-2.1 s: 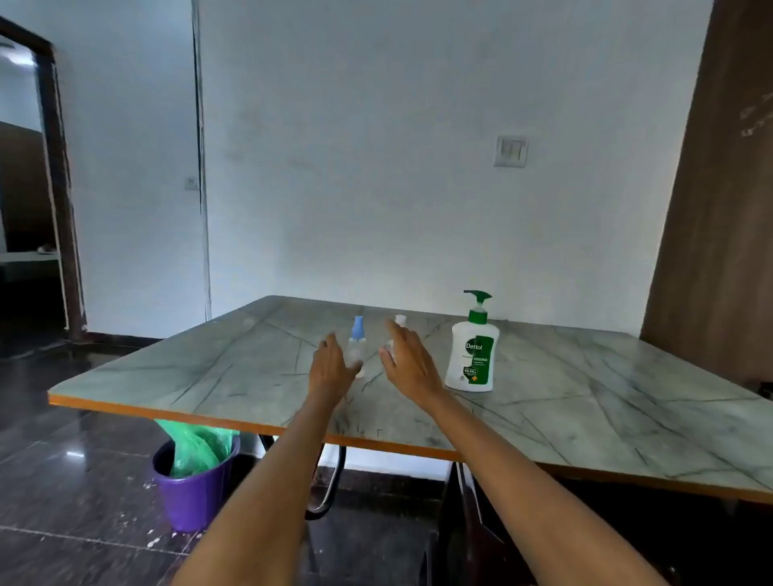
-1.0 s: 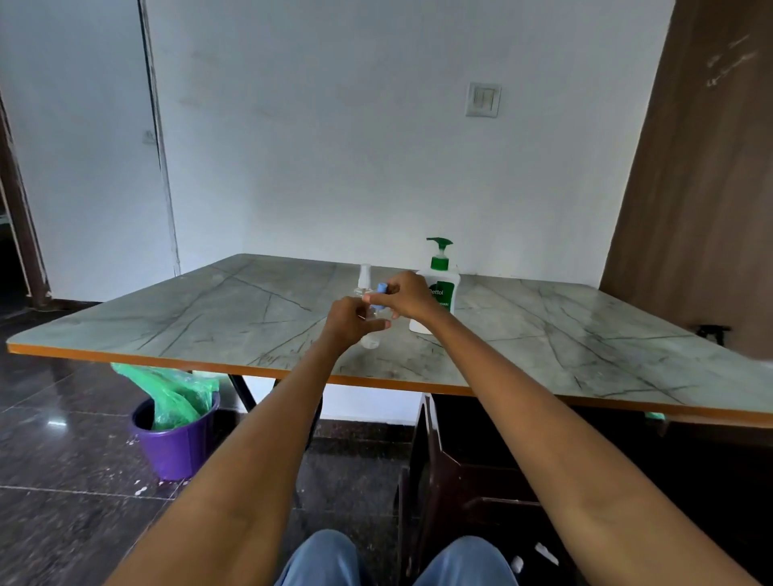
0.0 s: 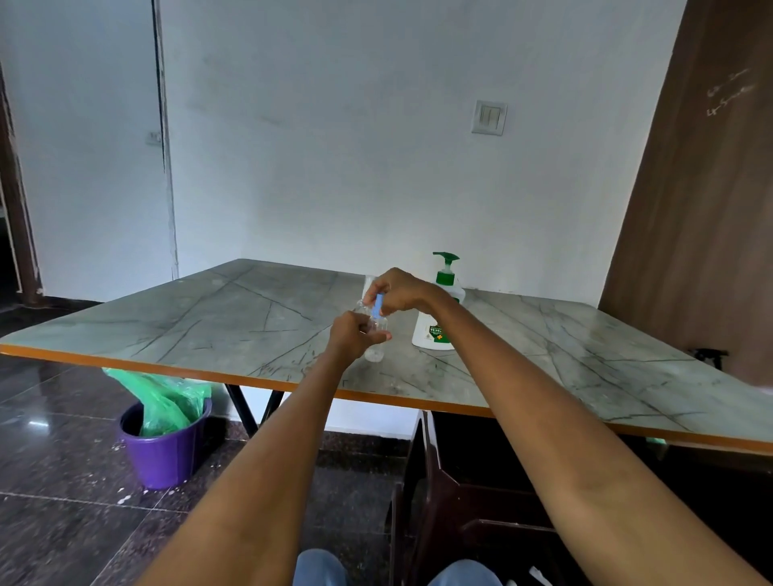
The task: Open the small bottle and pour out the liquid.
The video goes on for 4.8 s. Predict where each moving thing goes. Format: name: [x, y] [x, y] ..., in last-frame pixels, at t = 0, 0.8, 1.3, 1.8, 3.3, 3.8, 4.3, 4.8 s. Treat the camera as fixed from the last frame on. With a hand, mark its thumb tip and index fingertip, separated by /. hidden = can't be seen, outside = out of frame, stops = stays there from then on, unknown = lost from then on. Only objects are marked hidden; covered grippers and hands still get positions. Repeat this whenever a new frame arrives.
blue spray cap with dip tube: [377, 304] [380, 299] [378, 297] [404, 256] [581, 369] [584, 366] [593, 367] [597, 368]
right hand: [383, 313]/[370, 307] [366, 311]/[387, 308] [376, 314]/[378, 305] [392, 265]/[404, 264] [561, 363]/[577, 368] [558, 359]/[586, 357] [568, 369]/[598, 361] [575, 372]/[604, 366]

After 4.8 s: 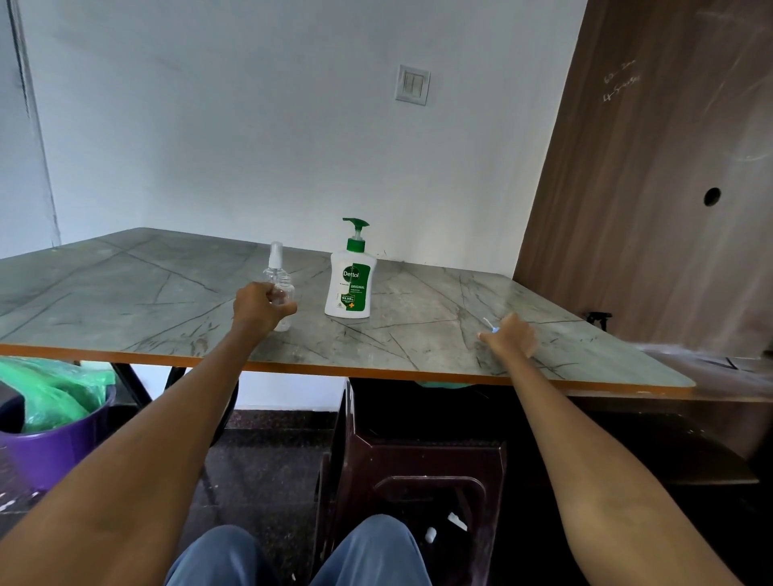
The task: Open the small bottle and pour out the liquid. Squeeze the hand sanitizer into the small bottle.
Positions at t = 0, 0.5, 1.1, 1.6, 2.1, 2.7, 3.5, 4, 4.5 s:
small clear plastic bottle: [280, 311] [281, 310] [280, 310] [281, 310] [280, 310] [279, 310] [279, 310] [279, 311] [326, 247]
blue spray cap with dip tube: [496, 330] [505, 332] [517, 337] [511, 328] [470, 327] stops
white and green Dettol pump bottle: [350, 282] [350, 282] [350, 282] [350, 282] [350, 282] [350, 282] [350, 283] [361, 296] [369, 301]
left hand: [296, 302]/[283, 299] [296, 302]/[284, 300] [296, 302]/[282, 301] [296, 302]/[281, 302] [295, 302]/[281, 298] [295, 302]/[280, 297] [293, 302]/[283, 299] [293, 302]/[282, 297] [338, 253]/[331, 248]
right hand: [477, 334]/[503, 328] [470, 327]/[519, 314] [540, 315]/[557, 326] [502, 332]/[505, 340] [458, 330]/[474, 325] [486, 301]/[489, 318] [339, 275]/[359, 267] [358, 291]/[358, 278] [389, 211]/[387, 218]

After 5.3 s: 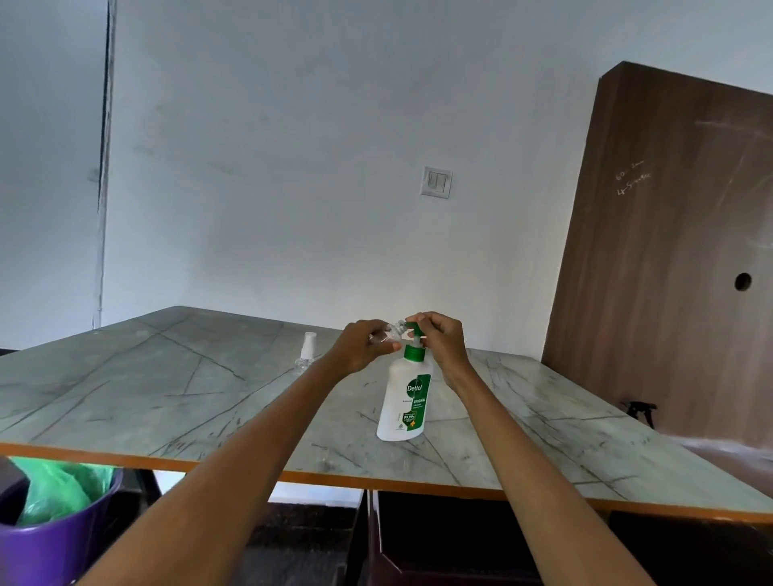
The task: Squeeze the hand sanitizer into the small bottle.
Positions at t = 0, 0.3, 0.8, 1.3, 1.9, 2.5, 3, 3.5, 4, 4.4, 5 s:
left hand: [398, 342]/[389, 339] [399, 342]/[392, 331] [399, 352]/[395, 343] [400, 344]/[396, 340] [400, 343]/[395, 341] [401, 346]/[397, 341] [401, 344]/[396, 342] [402, 344]/[397, 341] [402, 346]/[395, 344] [400, 352]/[388, 359] [401, 353]/[390, 357]
right hand: [419, 319]/[407, 322] [423, 318]/[408, 323] [422, 322]/[405, 328] [422, 323]/[408, 325] [423, 321]/[408, 325] [423, 323]/[409, 327] [421, 323]/[406, 323] [421, 322]/[406, 322] [422, 322]/[406, 322] [421, 329]/[405, 331] [423, 334]/[408, 335]

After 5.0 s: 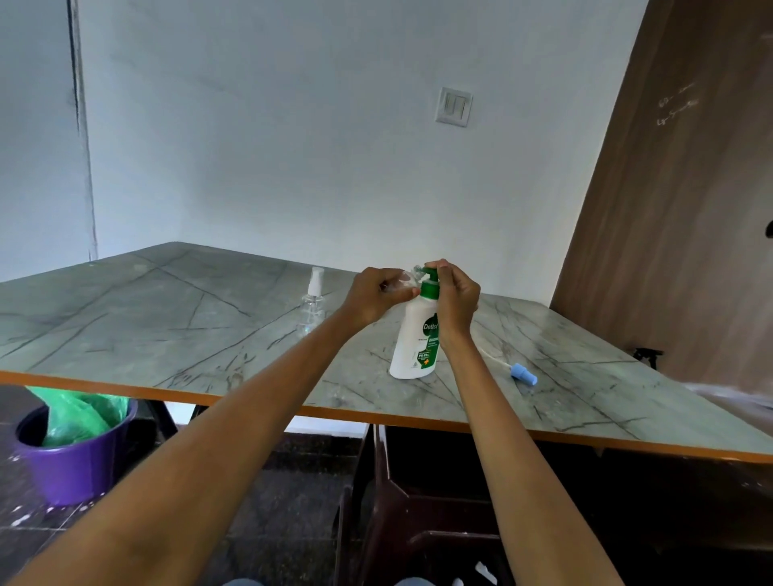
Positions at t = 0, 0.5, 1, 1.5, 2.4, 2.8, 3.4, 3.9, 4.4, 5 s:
small clear plastic bottle: [399, 284] [397, 283] [397, 285] [398, 287] [395, 293] [396, 288] [394, 288] [388, 283] stops
left hand: [416, 290]/[405, 293] [417, 289]/[406, 286] [419, 290]/[383, 248] [416, 286]/[413, 290] [401, 281]/[409, 288] [403, 275]/[411, 286] [402, 275]/[408, 283] [398, 272]/[403, 282] [399, 273]/[401, 284] [395, 273]/[396, 282]

